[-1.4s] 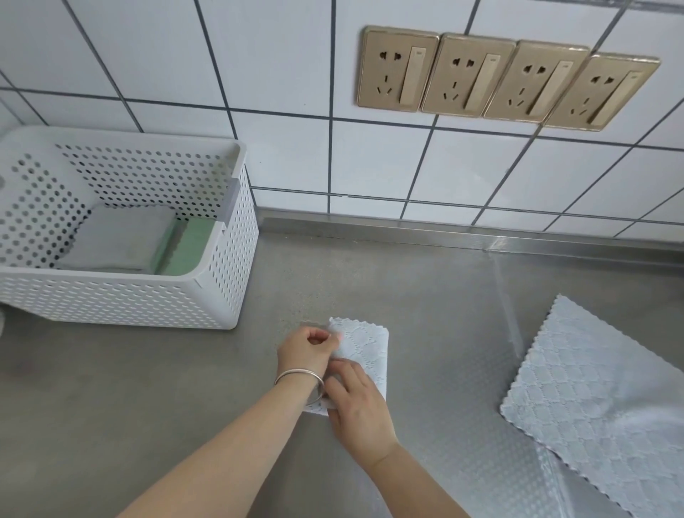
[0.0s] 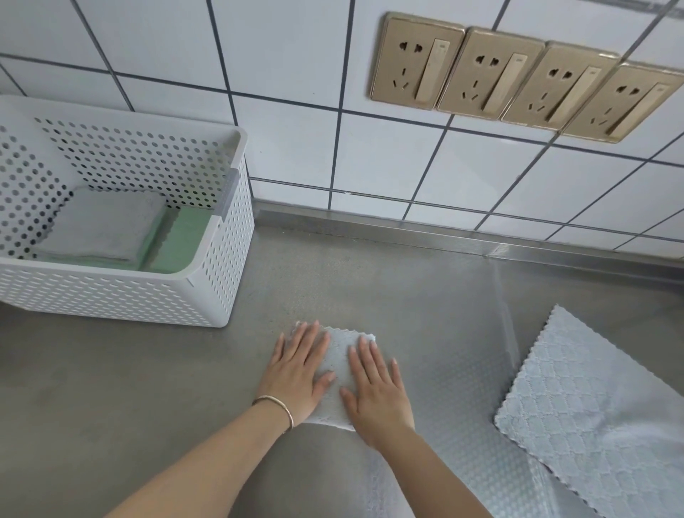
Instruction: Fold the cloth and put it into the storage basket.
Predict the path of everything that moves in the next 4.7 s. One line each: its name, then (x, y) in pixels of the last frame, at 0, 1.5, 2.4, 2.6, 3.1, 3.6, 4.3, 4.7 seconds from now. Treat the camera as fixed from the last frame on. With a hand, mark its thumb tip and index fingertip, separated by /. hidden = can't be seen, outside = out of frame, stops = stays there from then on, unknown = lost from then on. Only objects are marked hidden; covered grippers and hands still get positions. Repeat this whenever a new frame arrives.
light gray scalloped cloth: (335, 376) (75, 141) (201, 238) (189, 235) (180, 233) stops
two-sided pink and gray cloth: (604, 422) (604, 422) (604, 422) (604, 422) (604, 422) (604, 422) (559, 397) (390, 362)
left hand: (330, 372)/(320, 337) (45, 131)/(57, 130) (177, 226)/(190, 206) (173, 213)/(181, 215) (287, 201)/(276, 214) (478, 471)/(491, 452) (442, 403)/(449, 410) (285, 440)/(299, 437)
right hand: (342, 387)/(357, 343) (163, 161)/(161, 160) (232, 236)/(243, 230) (208, 226)/(221, 220) (299, 225)/(301, 219) outside (582, 493)/(563, 470) (422, 447)/(401, 441)

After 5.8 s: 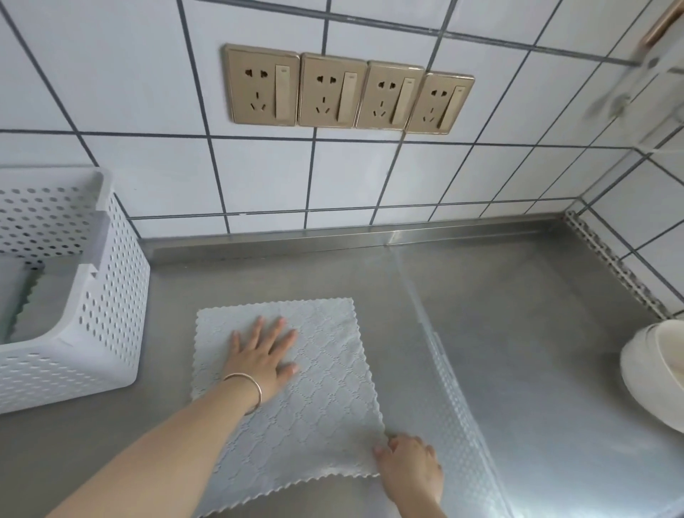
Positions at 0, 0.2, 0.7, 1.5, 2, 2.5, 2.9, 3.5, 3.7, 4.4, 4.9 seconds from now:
two-sided pink and gray cloth: (289, 393) (289, 392) (289, 388) (299, 447) (297, 414) (295, 410) (294, 408) (294, 408) (291, 409) (264, 416) (264, 412)
left hand: (295, 360)/(295, 326) (296, 365)/(292, 329) (244, 504)/(266, 465) outside (202, 395)/(203, 393) (204, 382)/(199, 387) (280, 412)/(269, 387) (272, 426)/(260, 383) (295, 427)/(292, 384) (315, 373)/(316, 371) (242, 390)/(240, 396)
right hand: (380, 435)/(384, 438) (375, 446)/(388, 431) (321, 483)/(305, 476) (390, 462)/(410, 477) (365, 370)/(366, 366) (360, 359)/(367, 363) (303, 425)/(299, 387) (363, 416)/(379, 389) (368, 400)/(384, 391) (323, 415)/(324, 404) (290, 452)/(274, 390)

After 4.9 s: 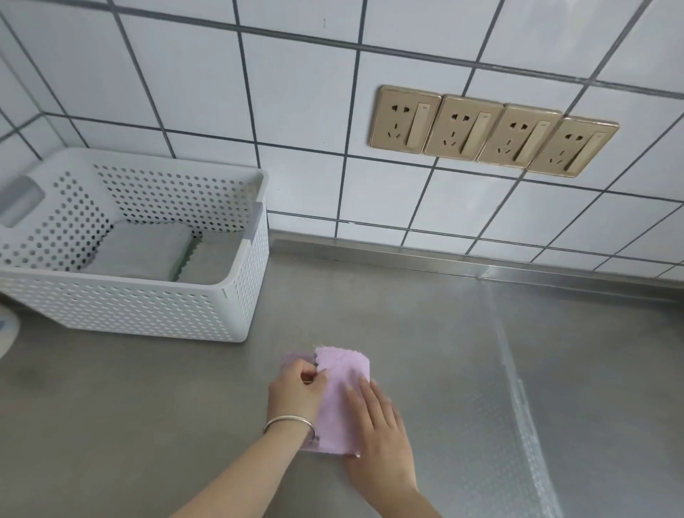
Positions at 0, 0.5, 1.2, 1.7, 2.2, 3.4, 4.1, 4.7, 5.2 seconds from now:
two-sided pink and gray cloth: (333, 401) (316, 403) (318, 402) (312, 404) (325, 426) (195, 230) (216, 258) (214, 258) (206, 244)
left hand: (323, 373)/(322, 377) (286, 373)/(281, 381) (304, 408)/(301, 382) (300, 396)/(287, 362) (283, 415)/(277, 424) (181, 229)/(176, 217) (197, 250)/(199, 236) (128, 282)/(174, 266) (113, 260)/(121, 263)
right hand: (354, 442)/(349, 382) (348, 450)/(336, 399) (334, 415)/(335, 382) (328, 405)/(339, 366) (351, 428)/(352, 437) (238, 223)/(257, 200) (248, 254)/(256, 243) (236, 251)/(246, 240) (142, 268)/(149, 271)

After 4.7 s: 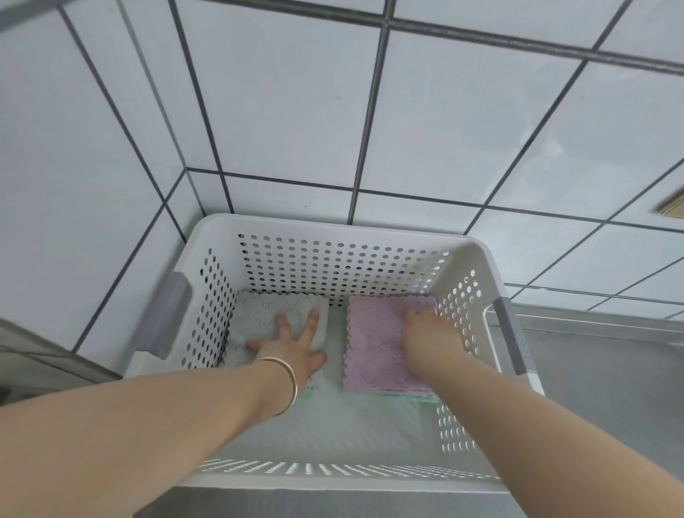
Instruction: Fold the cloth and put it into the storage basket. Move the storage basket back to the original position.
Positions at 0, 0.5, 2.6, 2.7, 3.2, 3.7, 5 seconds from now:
two-sided pink and gray cloth: (387, 344) (395, 336) (372, 346) (369, 348) (370, 347) (383, 347) (383, 347)
folded gray cloth: (278, 333) (282, 339) (270, 330) (270, 330) (280, 343) (278, 339) (282, 348)
left hand: (281, 379)/(322, 347) (267, 355)/(266, 352) (346, 333)/(339, 311) (341, 342)/(340, 314) (274, 328)/(282, 304) (307, 365)/(303, 308) (312, 290)/(302, 249)
right hand: (419, 337)/(417, 315) (309, 368)/(326, 376) (397, 349)/(401, 352) (396, 353)/(398, 351) (345, 322)/(338, 318) (331, 320)/(330, 323) (366, 317)/(363, 294)

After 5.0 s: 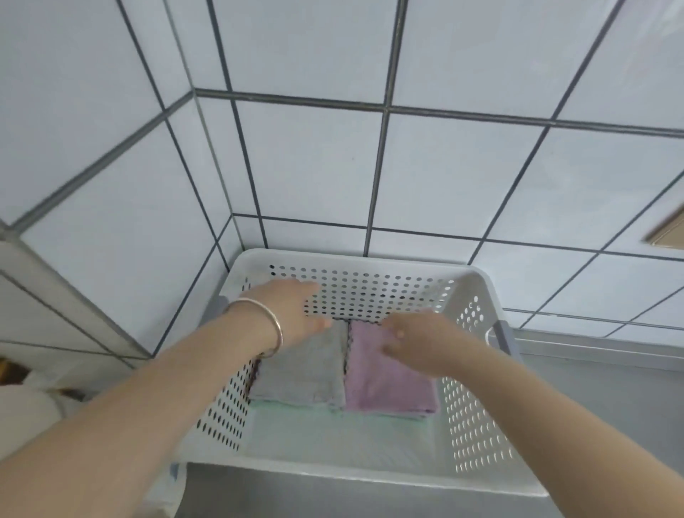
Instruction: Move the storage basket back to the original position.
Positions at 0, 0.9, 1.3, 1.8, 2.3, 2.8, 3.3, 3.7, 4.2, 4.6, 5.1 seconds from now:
white perforated storage basket: (353, 374) (370, 399) (448, 452) outside hidden hidden hidden hidden hidden hidden hidden
left hand: (331, 314)/(324, 278) (265, 357)/(251, 316) (282, 388)/(292, 401) (551, 467)/(550, 446) unknown
right hand: (379, 339)/(378, 319) (513, 352)/(507, 366) (623, 403)/(609, 400) outside unknown

